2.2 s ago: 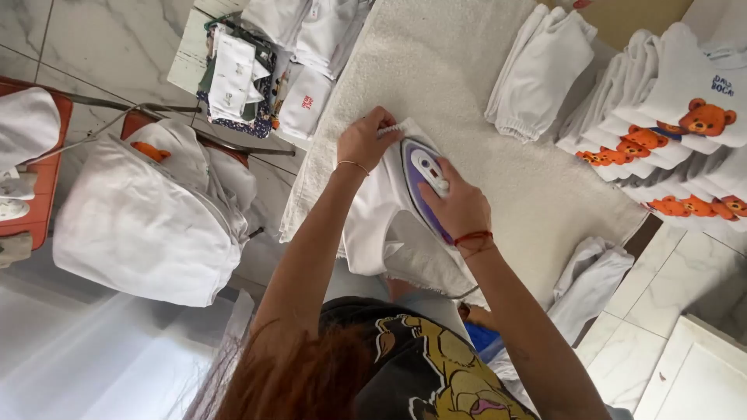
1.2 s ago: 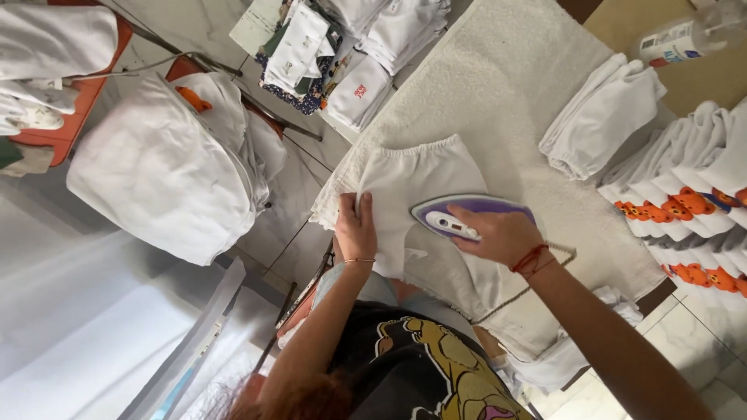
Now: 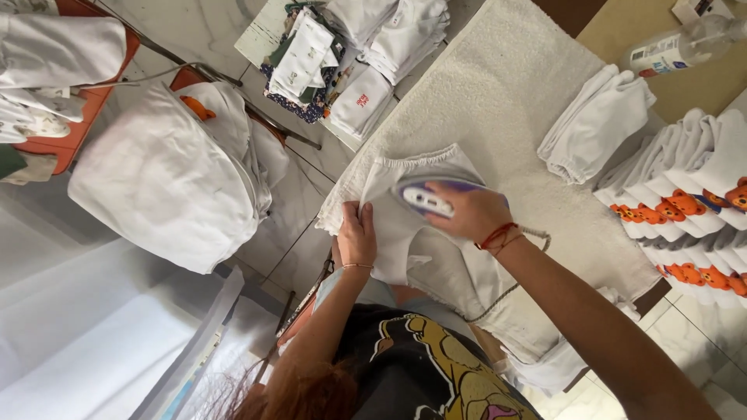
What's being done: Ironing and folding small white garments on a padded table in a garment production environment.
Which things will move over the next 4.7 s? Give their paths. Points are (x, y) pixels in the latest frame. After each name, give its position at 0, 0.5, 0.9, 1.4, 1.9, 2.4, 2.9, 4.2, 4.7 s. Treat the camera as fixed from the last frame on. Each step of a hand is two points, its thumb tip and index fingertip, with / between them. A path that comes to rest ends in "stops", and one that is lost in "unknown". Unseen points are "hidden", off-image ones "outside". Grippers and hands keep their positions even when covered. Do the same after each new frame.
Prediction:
purple and white iron: (444, 199) (456, 200) (534, 253) (568, 280) stops
white footed baby pants: (397, 216) (408, 209) (444, 208) (528, 271) (601, 272) outside (619, 279) (439, 232) (491, 259)
left hand: (367, 204)/(362, 211) (370, 205)/(364, 211) (414, 177)/(382, 158) (556, 291)/(547, 272) (588, 258)/(593, 223) (738, 259)/(731, 222) (492, 265)/(496, 235) (393, 183)/(375, 166) (518, 353)/(527, 302)
right hand: (425, 216)/(423, 183) (445, 204)/(458, 178) (536, 240)/(559, 229) (510, 289)/(553, 234) (613, 285)/(660, 246) (744, 290)/outside (724, 306)/outside (435, 255)/(452, 246) (521, 279)/(513, 263)

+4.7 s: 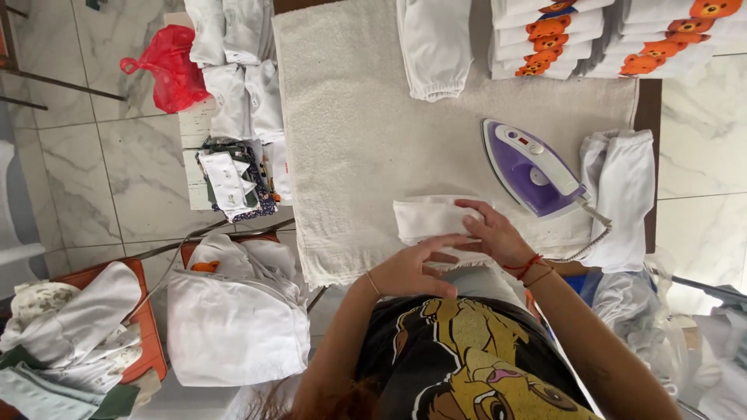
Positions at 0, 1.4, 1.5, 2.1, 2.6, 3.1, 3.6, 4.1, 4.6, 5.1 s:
white footed baby pants: (434, 219) (445, 217) (446, 218) (438, 215) (415, 227) (397, 222) (417, 228) (416, 224) (404, 227) (398, 229)
left hand: (465, 297)/(467, 239) (397, 196)/(392, 196) (402, 200)/(395, 197) (450, 235)/(441, 218) (347, 269)/(318, 261) (436, 242)/(425, 236) (375, 238)/(361, 226) (361, 230)/(341, 223) (352, 233)/(333, 236) (317, 235)/(315, 239)
right hand: (465, 217)/(460, 204) (417, 248)/(418, 245) (412, 249)/(419, 245) (452, 217)/(456, 204) (457, 219)/(459, 208) (466, 216)/(464, 206) (473, 213)/(476, 206) (475, 204)/(479, 197) (437, 238)/(437, 226) (439, 239)/(424, 216)

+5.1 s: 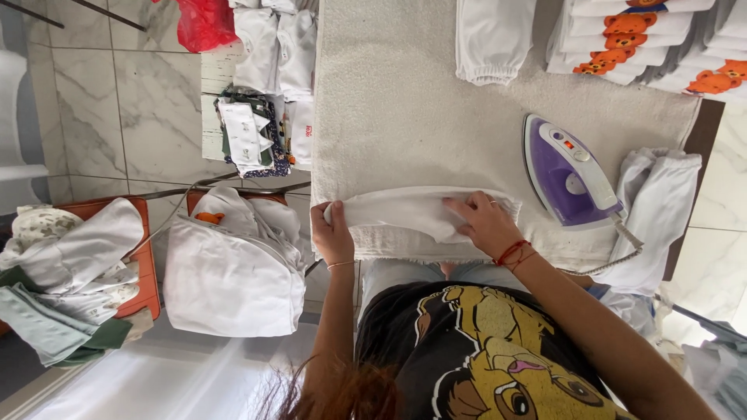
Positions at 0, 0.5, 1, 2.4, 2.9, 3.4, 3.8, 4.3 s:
white footed baby pants: (420, 211) (420, 209) (429, 210) (456, 205) (455, 205) (469, 194) (507, 8) (508, 10)
left hand: (336, 203)/(333, 206) (345, 200)/(332, 207) (329, 181)/(325, 189) (429, 199)/(422, 184) (428, 184)/(423, 180) (465, 186)/(454, 191) (395, 106)/(405, 95) (491, 195)/(493, 185)
right hand: (460, 228)/(449, 202) (440, 216)/(430, 205) (365, 208)/(356, 183) (448, 239)/(457, 196) (454, 226)/(453, 200) (477, 211)/(474, 184) (514, 33)/(525, 4) (658, 161)/(659, 152)

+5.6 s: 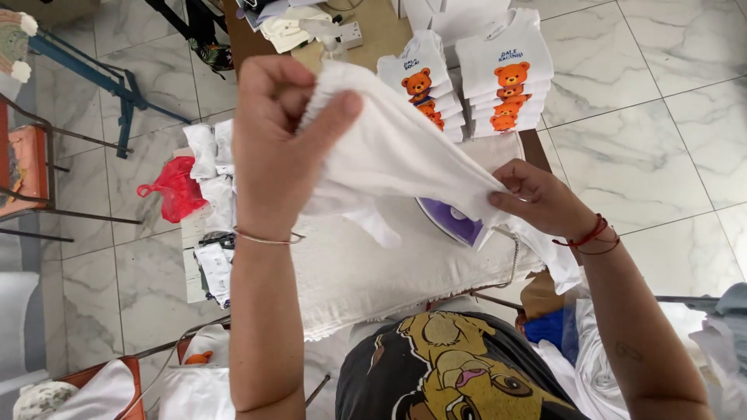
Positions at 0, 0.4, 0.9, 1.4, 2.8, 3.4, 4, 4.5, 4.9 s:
purple and white iron: (458, 220) (458, 220) (458, 220) (458, 220) (423, 268) (419, 269) (330, 273) (354, 263) (446, 222)
white footed baby pants: (391, 157) (358, 191) (353, 224) (331, 226) (343, 248) (345, 253) (339, 244) (338, 247) (349, 250)
left hand: (356, 96)/(310, 85) (262, 170)/(243, 177) (257, 201)/(251, 217) (304, 258)/(289, 264) (296, 283)/(294, 270) (296, 287)/(293, 274) (293, 300)/(292, 279) (296, 282)/(284, 276) (293, 239)/(292, 247)
right hand: (495, 200)/(490, 190) (490, 200)/(484, 191) (467, 121)/(467, 121) (372, 276)/(390, 261) (408, 274)/(400, 256) (410, 281)/(396, 257) (320, 285)/(310, 262) (340, 269)/(342, 248) (441, 222)/(447, 186)

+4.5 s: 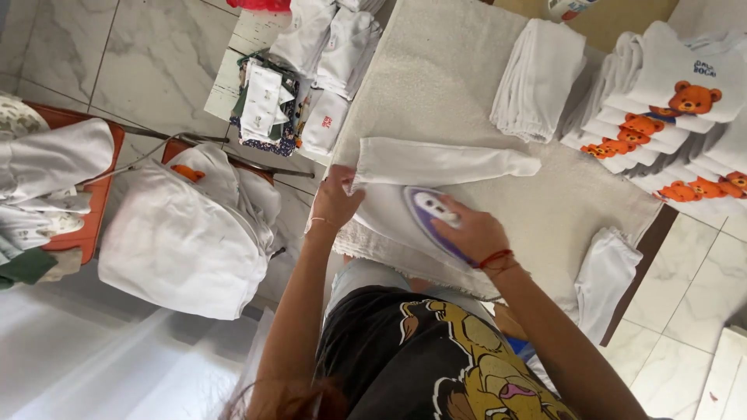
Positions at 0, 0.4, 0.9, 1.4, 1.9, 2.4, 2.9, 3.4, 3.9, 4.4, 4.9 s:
purple and white iron: (441, 222) (556, 248) (574, 256) (574, 256) (574, 256) (563, 250) (470, 231) (484, 254) (432, 182) (424, 190) (411, 183)
white footed baby pants: (403, 173) (425, 189) (436, 268) (420, 264) (431, 208) (431, 204) (407, 197) (400, 186) (382, 199) (373, 214) (375, 221)
left hand: (363, 192)/(353, 177) (403, 155)/(391, 159) (416, 286)/(377, 290) (393, 228)/(357, 240) (428, 154)/(427, 137) (420, 159)/(418, 139) (407, 153)/(416, 137) (363, 176)/(345, 172) (349, 215)/(347, 224) (353, 229)/(351, 237) (354, 232)/(351, 245)
right hand: (430, 222)/(439, 198) (553, 247)/(592, 220) (474, 255)/(472, 240) (494, 282)/(488, 290) (476, 268)/(493, 260) (561, 237)/(595, 223) (458, 223)/(466, 213) (476, 249)/(487, 234) (418, 176)/(428, 161) (410, 199)/(406, 186) (390, 194)/(388, 181)

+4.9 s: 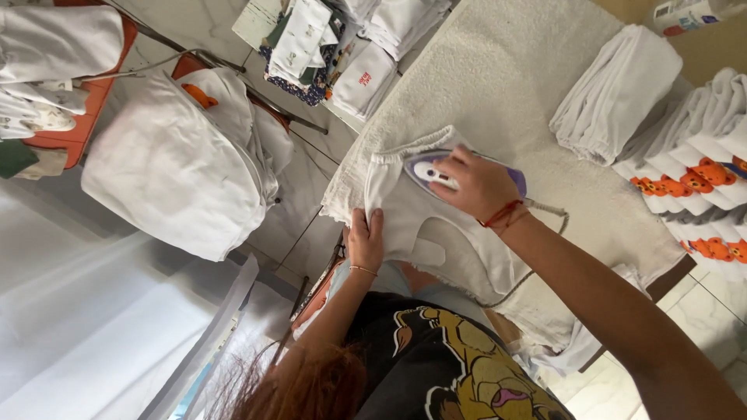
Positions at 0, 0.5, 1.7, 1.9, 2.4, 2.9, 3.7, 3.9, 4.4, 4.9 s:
purple and white iron: (458, 175) (449, 185) (592, 252) stops
white footed baby pants: (403, 204) (402, 179) (518, 244) (565, 269) (601, 234) (480, 224) (454, 235) (455, 234) (516, 201) (497, 184)
left hand: (378, 210)/(371, 223) (374, 211)/(369, 223) (568, 275)/(532, 248) (623, 296)/(631, 253) (587, 316)/(601, 323) (437, 283)/(465, 287) (431, 308)/(441, 311) (430, 310)/(439, 313) (520, 189)/(553, 141) (507, 194)/(474, 167)
right hand: (433, 182)/(436, 167) (418, 219)/(420, 206) (479, 273)/(512, 227) (541, 268)/(552, 256) (595, 247)/(599, 248) (510, 214)/(494, 199) (451, 196)/(456, 200) (446, 198)/(448, 206) (509, 251)/(501, 251) (484, 213)/(480, 229)

